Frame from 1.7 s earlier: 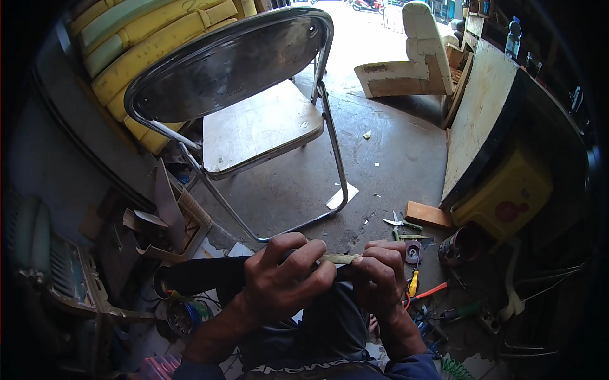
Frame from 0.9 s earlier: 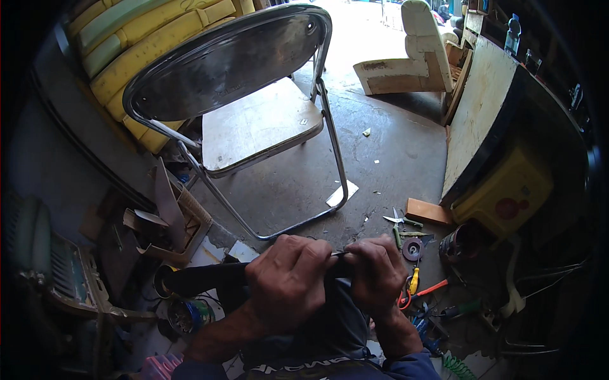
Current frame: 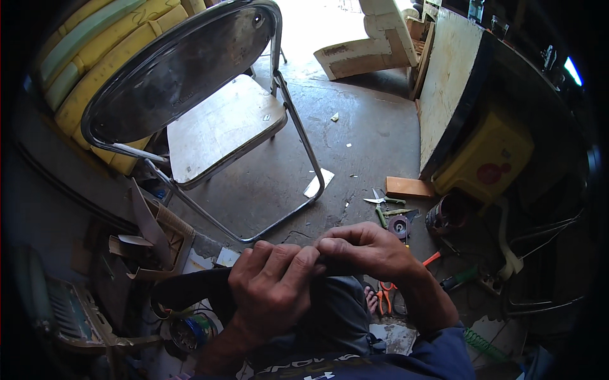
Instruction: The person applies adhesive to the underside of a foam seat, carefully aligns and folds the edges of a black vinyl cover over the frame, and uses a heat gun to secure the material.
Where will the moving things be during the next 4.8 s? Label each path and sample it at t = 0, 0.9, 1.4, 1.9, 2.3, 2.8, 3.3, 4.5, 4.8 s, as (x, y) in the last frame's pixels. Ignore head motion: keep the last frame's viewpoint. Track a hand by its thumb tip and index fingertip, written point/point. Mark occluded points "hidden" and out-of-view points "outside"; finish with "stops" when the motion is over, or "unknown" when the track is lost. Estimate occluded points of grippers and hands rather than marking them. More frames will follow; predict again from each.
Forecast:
black vinyl-covered cushion panel: (262, 280) (279, 276) (276, 275) (286, 276) (282, 277) (291, 273) (290, 270) (275, 271) (272, 257)
left hand: (315, 264)/(313, 251) (310, 272)/(310, 264) (334, 275)/(327, 262) (324, 273)/(320, 267) (332, 283)/(332, 268) (335, 273)/(328, 267) (343, 272)/(356, 251) (340, 266)/(339, 258) (308, 263)/(293, 218)
right hand: (326, 241)/(311, 252) (350, 244)/(344, 250) (323, 257)/(322, 265) (357, 257)/(342, 263) (340, 260)/(333, 269) (371, 253)/(352, 242) (352, 257)/(340, 267) (347, 269)/(347, 257) (367, 250)/(364, 237)

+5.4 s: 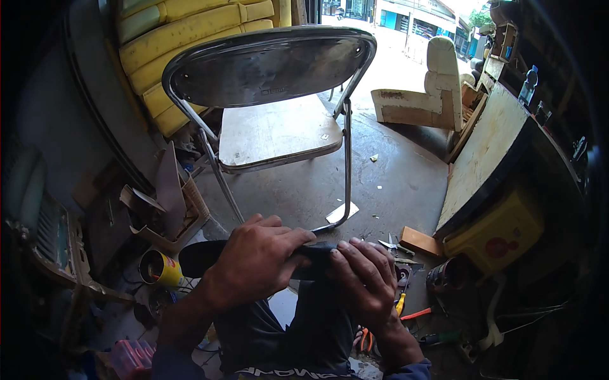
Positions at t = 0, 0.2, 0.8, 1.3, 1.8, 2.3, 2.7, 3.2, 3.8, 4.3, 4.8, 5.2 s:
black vinyl-covered cushion panel: (290, 260) (294, 256) (309, 267) (296, 264) (291, 263) (299, 245) (291, 256) (287, 253) (287, 266) (306, 259) stops
left hand: (305, 259)/(310, 236) (313, 251)/(313, 230) (324, 244)/(319, 241) (327, 251)/(319, 244) (324, 245)/(317, 240) (323, 239)/(321, 236) (324, 250)/(317, 245) (319, 254)/(313, 250) (323, 272)/(318, 268) (334, 284)/(334, 280) (333, 285)/(333, 282) (335, 278)/(335, 269)
right hand: (341, 268)/(345, 250) (342, 261)/(350, 232) (349, 232)/(341, 245) (338, 235)/(336, 244) (337, 235)/(338, 238) (349, 239)/(338, 220) (343, 251)/(346, 246) (334, 253)/(333, 258) (333, 269)/(335, 274) (343, 289)/(346, 281) (340, 300)/(345, 289) (349, 292)/(348, 281)

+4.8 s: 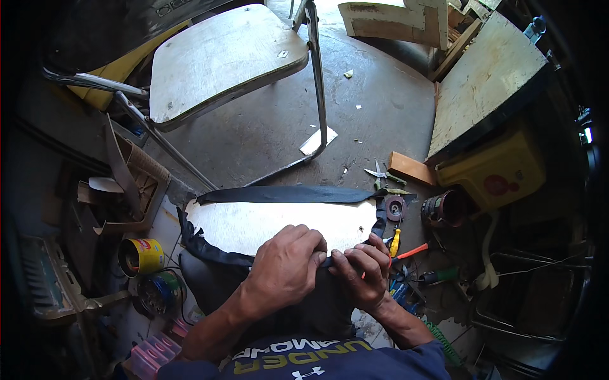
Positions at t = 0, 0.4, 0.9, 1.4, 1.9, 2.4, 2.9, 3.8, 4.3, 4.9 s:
black vinyl-covered cushion panel: (283, 225) (278, 231) (287, 231) (289, 261) (277, 276) (269, 265) (269, 280) (260, 285) (262, 293) (251, 294)
left hand: (319, 255)/(319, 250) (320, 249)/(319, 238) (323, 213)/(321, 204) (301, 213)/(295, 204) (251, 207)/(251, 188) (238, 192)/(222, 158) (289, 176)/(293, 159) (262, 182)/(256, 178) (267, 197)/(262, 191) (255, 208)/(261, 190)
right hand: (331, 267)/(335, 256) (341, 257)/(338, 246) (361, 213)/(368, 203) (332, 210)/(331, 189) (336, 169)/(344, 140) (305, 209)/(296, 195) (295, 216)/(291, 203) (295, 168)/(272, 176) (286, 174)/(274, 178) (245, 184)/(228, 182)

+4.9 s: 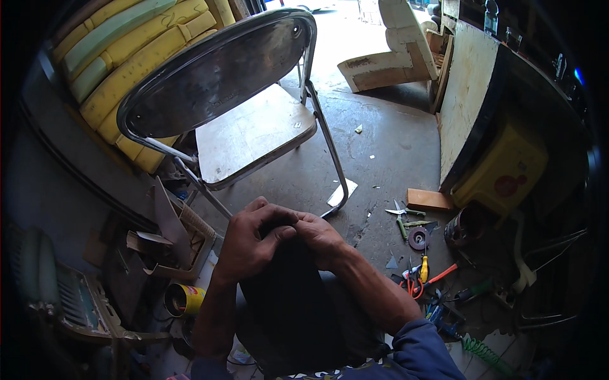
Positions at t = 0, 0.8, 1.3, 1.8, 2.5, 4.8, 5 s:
black vinyl-covered cushion panel: (288, 299) (279, 304) (206, 208) (288, 129) (345, 247) (303, 298) (314, 302)
blue pneumatic staple gun: (441, 316) (441, 316) (433, 314) (436, 313) (449, 289) (423, 341) (423, 341)
left hand: (289, 231)/(292, 218) (245, 242)/(244, 235) (112, 134)/(115, 117) (215, 175)/(221, 129) (363, 300)/(369, 290) (281, 239)/(290, 234) (307, 231)/(318, 230)
right hand: (281, 218)/(269, 219) (397, 247)/(393, 253) (438, 326)/(444, 311) (440, 330)/(445, 316) (441, 309)/(442, 293) (342, 268)/(338, 256) (359, 265)/(357, 250)

